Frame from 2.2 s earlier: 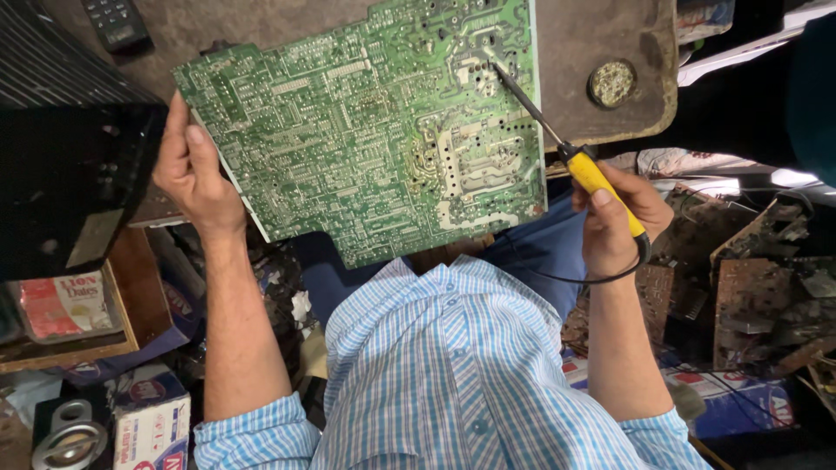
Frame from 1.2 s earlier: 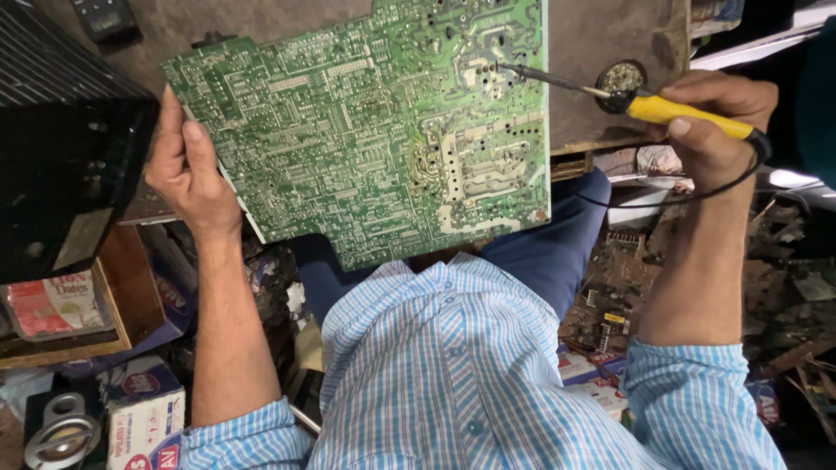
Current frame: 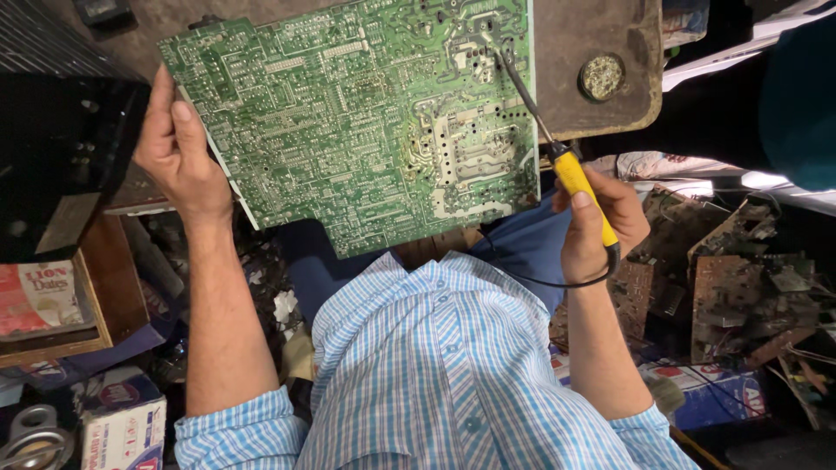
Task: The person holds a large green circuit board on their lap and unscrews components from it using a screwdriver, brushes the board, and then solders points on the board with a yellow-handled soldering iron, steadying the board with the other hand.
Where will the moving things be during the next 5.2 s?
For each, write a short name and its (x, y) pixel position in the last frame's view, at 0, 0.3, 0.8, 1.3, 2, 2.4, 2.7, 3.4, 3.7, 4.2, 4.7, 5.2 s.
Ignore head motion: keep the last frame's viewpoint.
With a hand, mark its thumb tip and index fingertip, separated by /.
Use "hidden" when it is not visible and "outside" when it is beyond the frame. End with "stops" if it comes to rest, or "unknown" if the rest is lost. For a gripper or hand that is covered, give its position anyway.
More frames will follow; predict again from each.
yellow-handled soldering iron: (560, 158) (554, 155) (548, 157) (544, 160) (544, 161) (550, 158) (552, 155) (560, 152) (550, 158) (554, 153) (565, 141) (564, 147)
right hand: (582, 193)/(588, 175) (575, 191)/(579, 172) (568, 198)/(578, 176) (554, 197)/(570, 176) (552, 201)/(568, 182) (560, 198)/(578, 177) (575, 196)/(583, 170) (591, 187)/(586, 164) (567, 199)/(578, 174) (576, 190)/(585, 166) (589, 177)/(595, 152) (593, 185)/(595, 159)

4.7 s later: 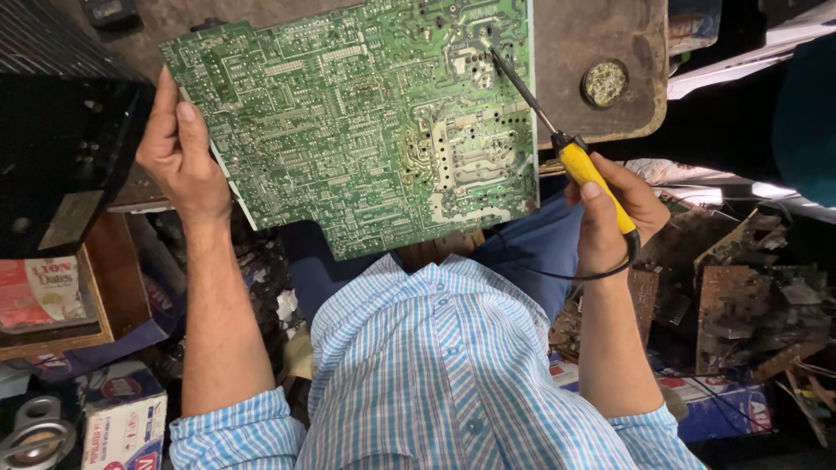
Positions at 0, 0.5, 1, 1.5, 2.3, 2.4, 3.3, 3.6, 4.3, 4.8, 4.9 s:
yellow-handled soldering iron: (567, 148) (566, 154) (564, 155) (551, 164) (536, 168) (533, 168) (544, 166) (540, 164) (534, 165) (541, 165) (546, 163)
right hand: (590, 185)/(597, 159) (594, 193)/(597, 166) (589, 193)/(592, 166) (571, 203)/(582, 178) (550, 213)/(557, 193) (548, 212)/(554, 192) (566, 207)/(570, 187) (561, 203)/(564, 185) (543, 205)/(557, 188) (551, 209)/(567, 187) (566, 204)/(574, 180)

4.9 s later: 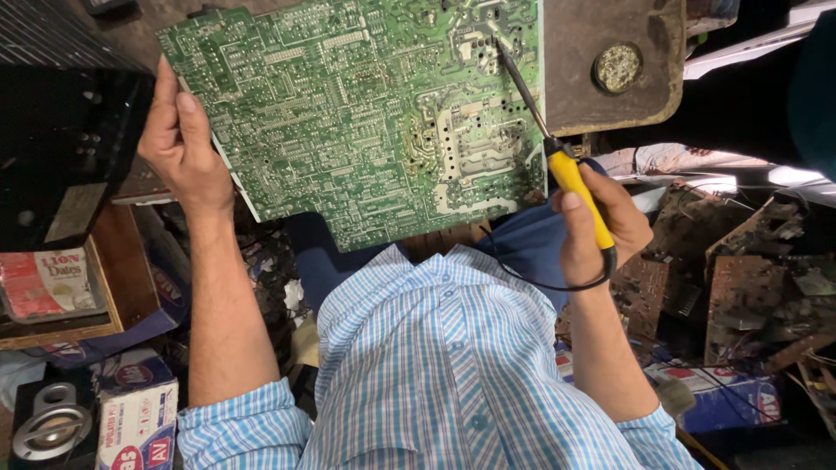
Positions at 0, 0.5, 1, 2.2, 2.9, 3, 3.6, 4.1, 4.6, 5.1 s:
yellow-handled soldering iron: (555, 151) (550, 153) (551, 154) (628, 162) (577, 156) (578, 155) (584, 142) (624, 96) (612, 124) (560, 157)
right hand: (575, 194)/(584, 169) (566, 197)/(579, 174) (561, 197)/(575, 175) (647, 205)/(656, 188) (614, 194)/(616, 179) (612, 190)/(614, 175) (619, 176)/(619, 159) (674, 117)/(665, 100) (656, 150)/(653, 132) (574, 196)/(591, 176)

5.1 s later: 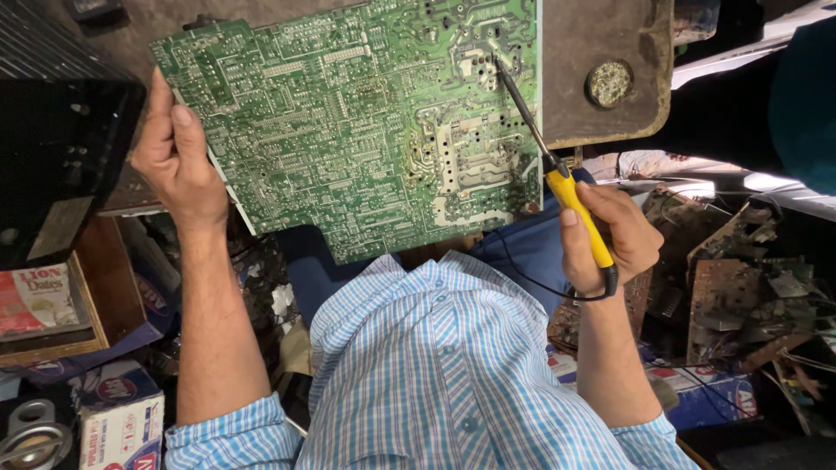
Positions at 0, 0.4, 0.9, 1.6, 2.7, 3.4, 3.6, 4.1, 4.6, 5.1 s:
yellow-handled soldering iron: (555, 171) (553, 171) (548, 170) (549, 171) (569, 162) (531, 181) (539, 178) (556, 173) (551, 169) (549, 170)
right hand: (569, 209)/(585, 189) (566, 208)/(582, 190) (553, 210)/(566, 193) (558, 216)/(570, 192) (595, 201)/(604, 174) (541, 223)/(551, 204) (552, 217)/(559, 198) (577, 213)/(580, 194) (569, 208)/(578, 190) (564, 211)/(579, 192)

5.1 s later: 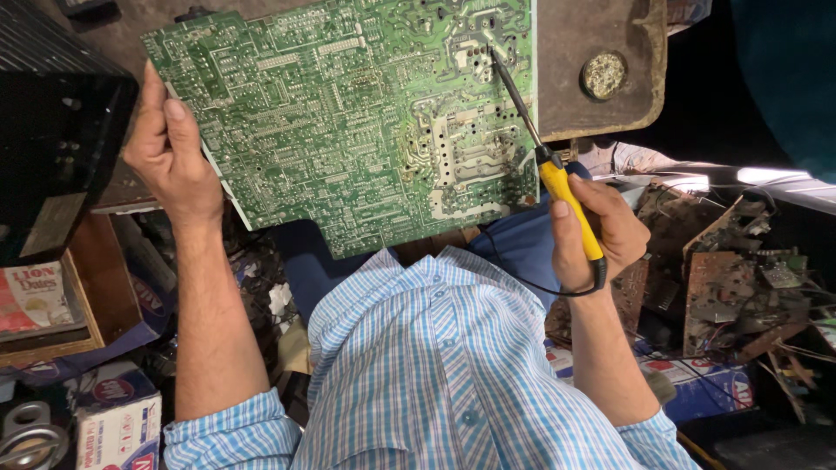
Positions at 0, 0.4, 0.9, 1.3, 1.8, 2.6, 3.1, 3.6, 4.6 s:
yellow-handled soldering iron: (546, 161) (544, 158) (542, 158) (549, 160) (564, 149) (617, 226) (592, 280) hidden hidden
large green circuit board: (355, 115) (356, 114) (355, 114) (355, 114) (358, 114) (352, 97) (350, 94) (369, 109) (362, 116)
left hand: (178, 102)/(155, 57) (179, 104)/(157, 59) (178, 104)/(156, 60) (178, 103)/(156, 60) (179, 103)/(157, 58) (166, 88)/(144, 42) (138, 87)/(130, 42) (163, 113)/(153, 79) (147, 106)/(150, 86)
right hand: (561, 201)/(576, 182) (555, 200)/(570, 180) (553, 202)/(568, 179) (559, 202)/(576, 182) (594, 185)/(589, 160) (638, 289)/(653, 268) (607, 312)/(615, 290) (478, 177)/(476, 165) (612, 220)/(602, 221)

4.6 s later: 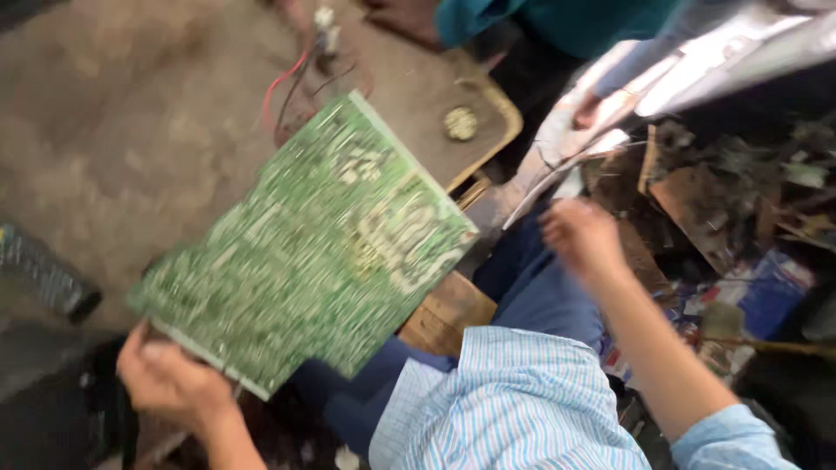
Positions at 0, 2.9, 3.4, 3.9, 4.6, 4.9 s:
left hand: (150, 343)/(148, 328) (129, 328)/(146, 310) (131, 327)/(147, 308) (123, 337)/(137, 312) (119, 367)/(125, 342) (139, 365)/(135, 352)

